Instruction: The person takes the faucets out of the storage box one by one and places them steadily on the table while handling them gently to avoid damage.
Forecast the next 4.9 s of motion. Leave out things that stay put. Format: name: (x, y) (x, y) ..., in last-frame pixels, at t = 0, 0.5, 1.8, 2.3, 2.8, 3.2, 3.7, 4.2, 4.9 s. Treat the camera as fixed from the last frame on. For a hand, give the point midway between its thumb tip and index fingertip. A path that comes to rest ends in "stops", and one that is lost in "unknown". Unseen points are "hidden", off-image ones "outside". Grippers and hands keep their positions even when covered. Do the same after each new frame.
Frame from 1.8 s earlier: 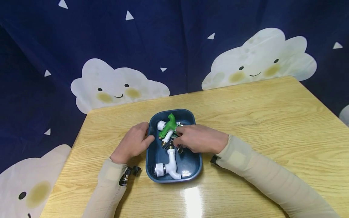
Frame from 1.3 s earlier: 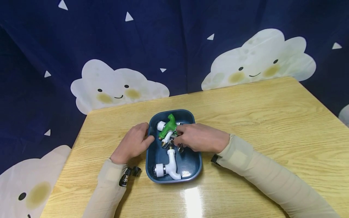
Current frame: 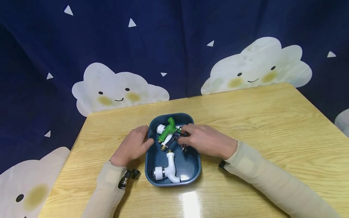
chrome metal faucet: (181, 139) (185, 134) (187, 132) (188, 131) (190, 128) (193, 126) (195, 123) (198, 121) (202, 118)
right hand: (183, 143) (190, 138) (192, 136) (194, 135) (195, 133) (197, 132) (200, 130) (203, 127) (207, 124)

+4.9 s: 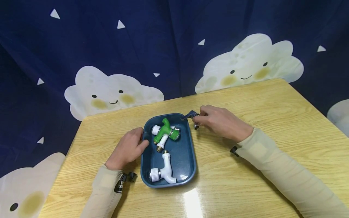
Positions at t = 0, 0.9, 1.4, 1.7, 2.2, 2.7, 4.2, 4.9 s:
chrome metal faucet: (196, 117) (201, 115) (204, 118) (204, 119) (206, 120) stops
right hand: (201, 123) (204, 122) (206, 123) (206, 123) (207, 125) (207, 127) stops

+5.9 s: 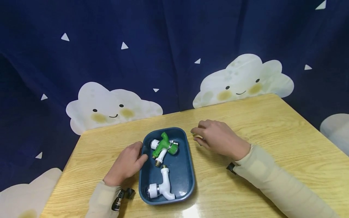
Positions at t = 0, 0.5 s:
right hand: (196, 136) (190, 140)

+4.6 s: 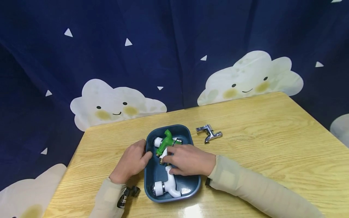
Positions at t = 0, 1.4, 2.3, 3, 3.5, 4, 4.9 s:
right hand: (168, 167) (167, 190) (172, 190) (173, 189) stops

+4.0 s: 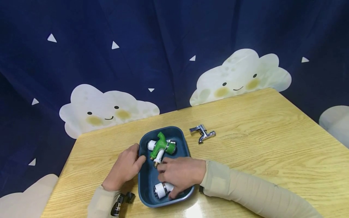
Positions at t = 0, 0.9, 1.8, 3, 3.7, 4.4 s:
large white plastic faucet: (168, 187) (169, 186) (169, 182) (170, 175) (172, 171) (175, 165)
right hand: (167, 190) (168, 189) (167, 182) (168, 175) (170, 171) (173, 166)

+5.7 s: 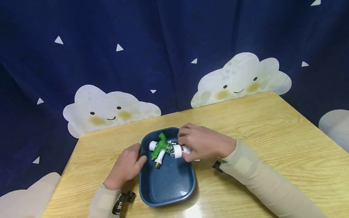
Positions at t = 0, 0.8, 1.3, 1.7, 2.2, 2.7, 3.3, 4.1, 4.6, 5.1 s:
large white plastic faucet: (185, 150) (203, 141) (208, 135) (211, 134) (213, 131) (216, 129) (219, 127) (221, 127) stops
right hand: (185, 151) (203, 142) (208, 137) (210, 136) (212, 132) (215, 130) (218, 129) (220, 128) stops

